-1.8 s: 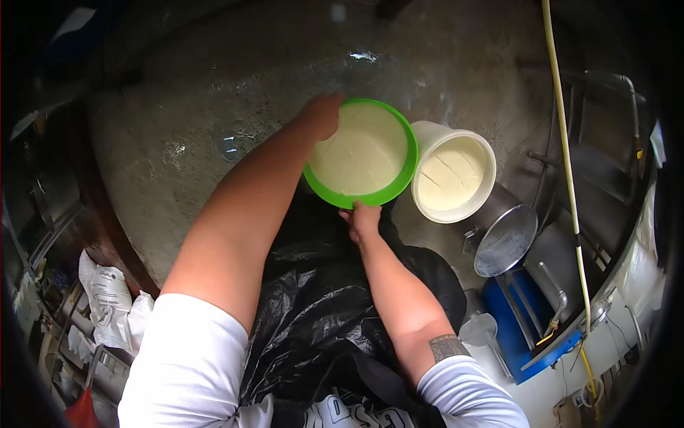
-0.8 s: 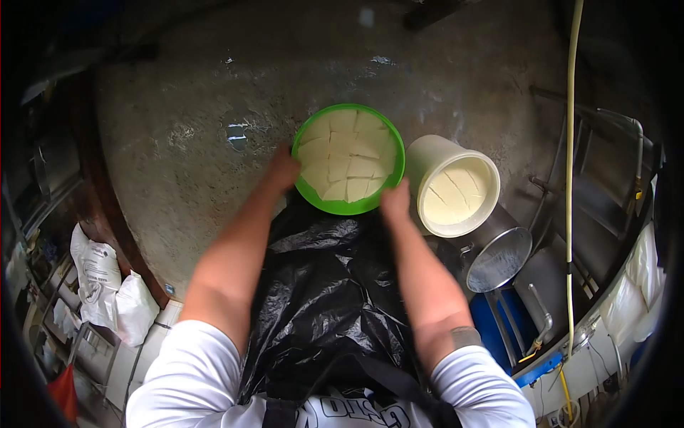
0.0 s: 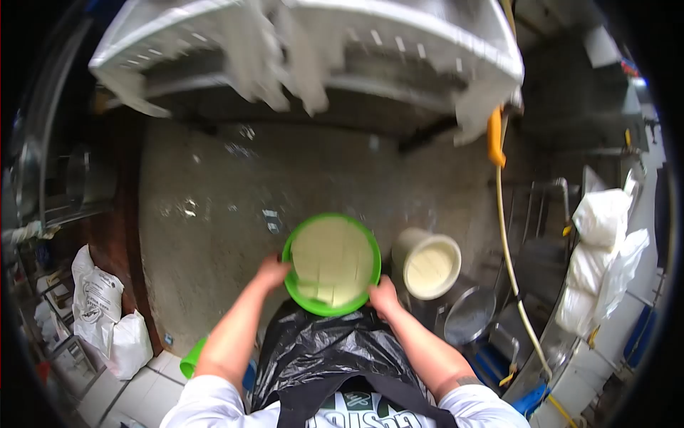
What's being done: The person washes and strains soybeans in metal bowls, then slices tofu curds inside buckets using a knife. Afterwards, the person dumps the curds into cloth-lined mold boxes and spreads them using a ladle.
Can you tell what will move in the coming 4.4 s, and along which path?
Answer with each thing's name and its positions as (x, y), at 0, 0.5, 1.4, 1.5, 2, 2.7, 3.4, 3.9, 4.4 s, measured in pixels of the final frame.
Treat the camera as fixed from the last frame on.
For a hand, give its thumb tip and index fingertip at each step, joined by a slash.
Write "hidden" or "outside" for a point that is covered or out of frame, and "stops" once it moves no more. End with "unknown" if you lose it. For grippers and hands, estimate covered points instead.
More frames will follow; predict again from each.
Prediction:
green plastic bucket: (331, 264) (123, 228) hidden hidden hidden hidden hidden hidden hidden
left hand: (290, 262)/(284, 254) (79, 265)/(82, 273) unknown
right hand: (369, 284)/(372, 279) (209, 192)/(216, 187) outside/(131, 18) outside/(136, 17) outside/(149, 22) unknown

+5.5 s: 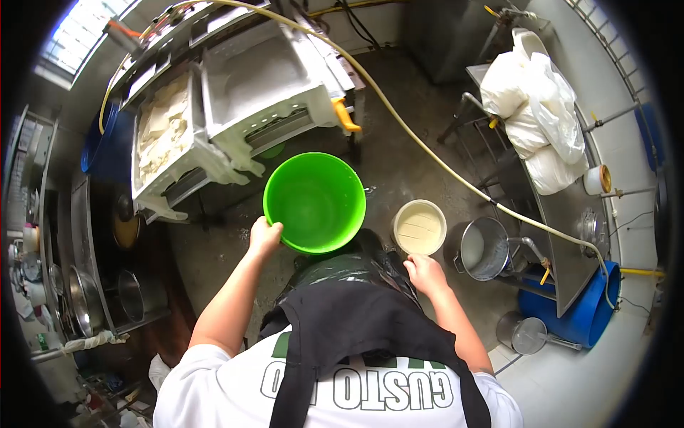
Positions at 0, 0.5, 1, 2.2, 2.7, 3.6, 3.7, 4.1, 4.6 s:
green plastic bucket: (314, 203) (392, 165) (398, 153) (387, 148) stops
white plastic bucket: (419, 228) (419, 228) (419, 228) (385, 223) (291, 215) (236, 142) (235, 143) (231, 151) (228, 140)
left hand: (278, 222)/(277, 221) (367, 177)/(366, 177) (390, 173)/(383, 178) (363, 208)/(360, 205) (248, 226)/(248, 227) (201, 54)/(199, 60) (202, 51)/(200, 58) (200, 49)/(195, 55) (203, 43)/(197, 53)
right hand: (406, 259)/(410, 257) (435, 273)/(438, 273) (417, 248)/(418, 255) (400, 241)/(402, 238) (333, 207)/(327, 208) (257, 109)/(238, 137) (257, 108)/(240, 135) (252, 97)/(237, 124) (270, 40)/(274, 36)

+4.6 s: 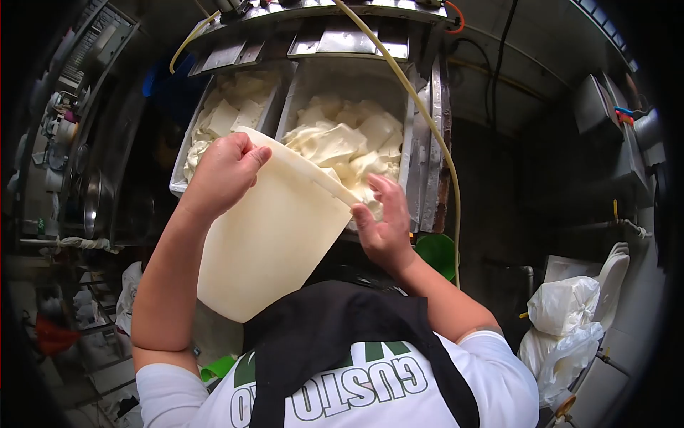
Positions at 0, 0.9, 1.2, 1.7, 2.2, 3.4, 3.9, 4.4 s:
white plastic bucket: (273, 227) (264, 167) (238, 142) (253, 271) (365, 289) (392, 290) stops
left hand: (266, 146)/(252, 164) (158, 186)/(203, 171) (99, 210)/(142, 169) (186, 284)/(210, 283) (232, 313)/(232, 317) unknown
right hand: (358, 199)/(371, 183) (378, 112)/(367, 125) (378, 106)/(360, 110) (239, 318)/(250, 310) (341, 296)/(354, 293) unknown

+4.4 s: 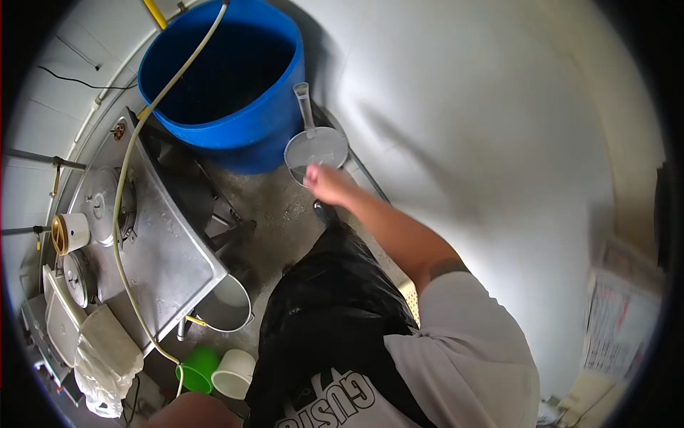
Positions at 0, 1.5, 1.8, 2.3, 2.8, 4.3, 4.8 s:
long-handled metal strainer: (317, 151) (305, 146) (300, 183) hidden hidden hidden hidden
metal ladle: hidden (315, 118) (326, 55) outside outside outside outside

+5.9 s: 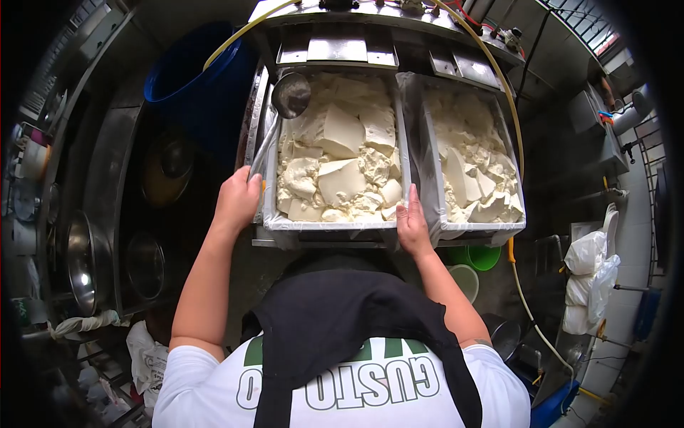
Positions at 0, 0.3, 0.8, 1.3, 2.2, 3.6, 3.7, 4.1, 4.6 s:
metal ladle: (275, 123) (309, 150) (334, 111) (324, 100) (343, 95) (279, 104) (282, 107) (290, 120) (289, 98)
left hand: (258, 172)/(254, 173) (282, 176)/(279, 183) (322, 140)/(324, 148) (325, 123)/(325, 133) (335, 117)/(328, 125) (264, 143)/(257, 131) (264, 153)/(256, 141) (287, 154)/(284, 161) (285, 130)/(276, 132)

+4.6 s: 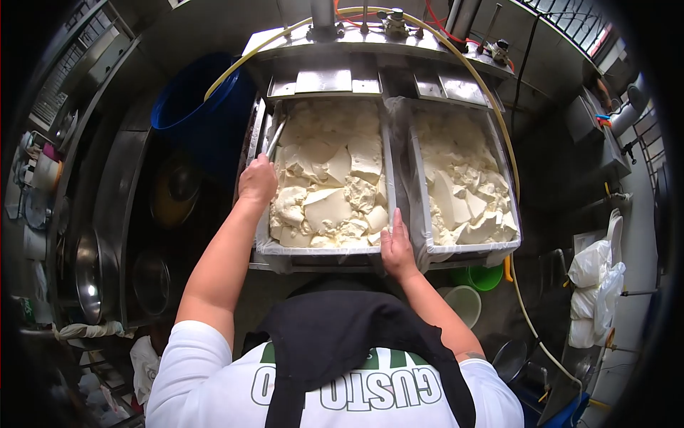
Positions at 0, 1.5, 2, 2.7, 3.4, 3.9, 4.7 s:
metal ladle: (278, 131) (281, 212) (258, 236) (300, 186) (327, 220) (302, 230) (275, 141)
left hand: (275, 161)/(268, 163) (236, 251)/(236, 246) (205, 264)/(204, 256) (265, 222)/(263, 223) (276, 250)/(271, 250) (250, 264)/(247, 262) (275, 175)/(274, 183)

